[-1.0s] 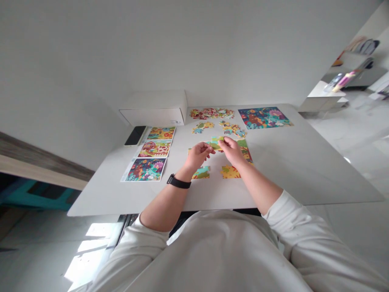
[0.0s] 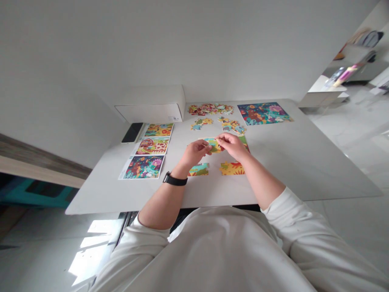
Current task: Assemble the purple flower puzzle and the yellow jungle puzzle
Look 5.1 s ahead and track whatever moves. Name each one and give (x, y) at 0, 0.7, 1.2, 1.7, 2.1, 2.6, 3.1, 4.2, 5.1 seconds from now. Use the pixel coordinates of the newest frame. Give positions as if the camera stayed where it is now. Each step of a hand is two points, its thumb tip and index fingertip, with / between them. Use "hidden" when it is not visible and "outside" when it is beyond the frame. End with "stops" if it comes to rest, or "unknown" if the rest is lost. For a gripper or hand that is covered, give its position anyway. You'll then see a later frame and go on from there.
green and yellow bush puzzle piece: (213, 145) (212, 166) (211, 170) stops
left hand: (214, 146)/(210, 150) (207, 161)/(204, 165) (206, 166)/(203, 165) (205, 168)/(204, 164) stops
right hand: (215, 140)/(215, 141) (213, 163)/(213, 161) (214, 165)/(213, 165) (214, 165)/(214, 164) (214, 165)/(214, 165) (216, 165)/(217, 164) (216, 167)/(216, 165) (218, 166)/(218, 163) (220, 172)/(218, 164)

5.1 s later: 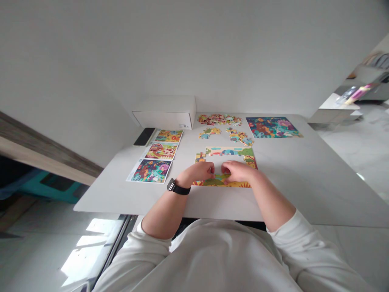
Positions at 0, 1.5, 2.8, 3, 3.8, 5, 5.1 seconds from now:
green treetop corner puzzle piece: (208, 131) (208, 131) (208, 131) (208, 131) (208, 131) (205, 121) (207, 124)
left hand: (212, 177)/(213, 174) (204, 158)/(206, 152) (203, 158)/(208, 152) (204, 158)/(208, 152) (199, 135)/(200, 132) (203, 125)/(198, 127) (205, 126)/(199, 130)
right hand: (226, 183)/(223, 174) (221, 165)/(221, 157) (241, 159)/(244, 153) (242, 159)/(244, 152) (231, 154)/(229, 151) stops

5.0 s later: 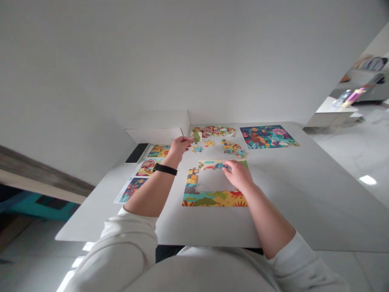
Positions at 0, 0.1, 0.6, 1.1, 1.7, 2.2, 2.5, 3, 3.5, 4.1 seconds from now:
green treetop corner puzzle piece: (196, 136) (197, 139) (203, 154) (204, 161) (204, 164) (194, 159) (196, 163) stops
left hand: (194, 139)/(190, 142) (195, 142)/(190, 145) (200, 160)/(198, 162) (200, 161)/(197, 161) (202, 166)/(199, 167) (190, 160)/(189, 161) (192, 163)/(192, 165) (191, 165)/(191, 165) (191, 166)/(197, 163) (198, 172)/(202, 168)
right hand: (224, 168)/(221, 166) (222, 167)/(220, 165) (203, 160)/(207, 161) (208, 163)/(211, 165) (209, 163)/(210, 165) (211, 165)/(209, 162) (211, 166)/(208, 165) (210, 169)/(206, 167) (210, 169)/(206, 168) (209, 173)/(207, 168)

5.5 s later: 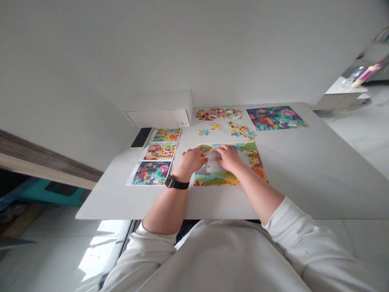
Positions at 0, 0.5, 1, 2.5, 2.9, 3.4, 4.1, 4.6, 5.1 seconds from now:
yellow and gray puzzle piece: hidden hidden hidden hidden (234, 128) (226, 131) (219, 145) (221, 151) (220, 154)
left hand: (206, 159)/(205, 153) (211, 160)/(209, 151) (211, 156)/(213, 151) (220, 141)/(220, 136) (233, 136)/(231, 124) (225, 135)/(225, 126) (218, 152)/(217, 138) (216, 158)/(220, 143) (211, 146)/(205, 155)
right hand: (217, 158)/(213, 151) (217, 158)/(213, 151) (216, 157)/(213, 151) (248, 142)/(248, 139) (244, 144)/(244, 138) (245, 144)/(245, 138) (248, 142)/(243, 138) (223, 152)/(223, 149) (222, 155)/(225, 152)

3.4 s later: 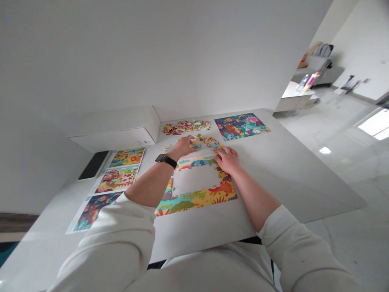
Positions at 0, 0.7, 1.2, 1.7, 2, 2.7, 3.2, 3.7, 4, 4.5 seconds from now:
yellow and gray puzzle piece: (196, 144) (181, 166) (185, 171) (185, 174) (183, 177) (181, 185) stops
left hand: (195, 149)/(194, 139) (181, 173)/(179, 158) (180, 181)/(181, 164) (173, 168)/(169, 178) (179, 175)/(178, 175) (175, 182)/(174, 182) stops
right hand: (215, 156)/(215, 150) (214, 156)/(210, 152) (187, 172)/(189, 168) (186, 176)/(191, 171) (185, 177)/(188, 176) (188, 186)/(182, 177) (188, 188)/(182, 181) stops

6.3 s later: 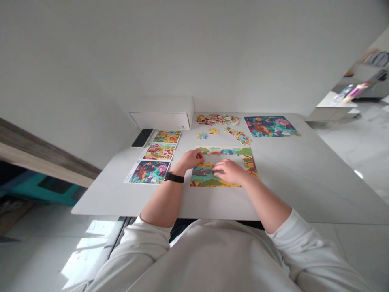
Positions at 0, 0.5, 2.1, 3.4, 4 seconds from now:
light blue puzzle piece: (202, 135) (202, 135) (201, 135) (226, 147) (223, 147)
left hand: (202, 160)/(202, 160) (191, 149)/(192, 141) (198, 141)/(202, 132) (223, 149)/(221, 147) (220, 149)/(219, 146)
right hand: (214, 174)/(211, 173) (214, 172)/(210, 170) (232, 149)/(227, 148) (230, 147)/(230, 150) (248, 138)/(246, 140)

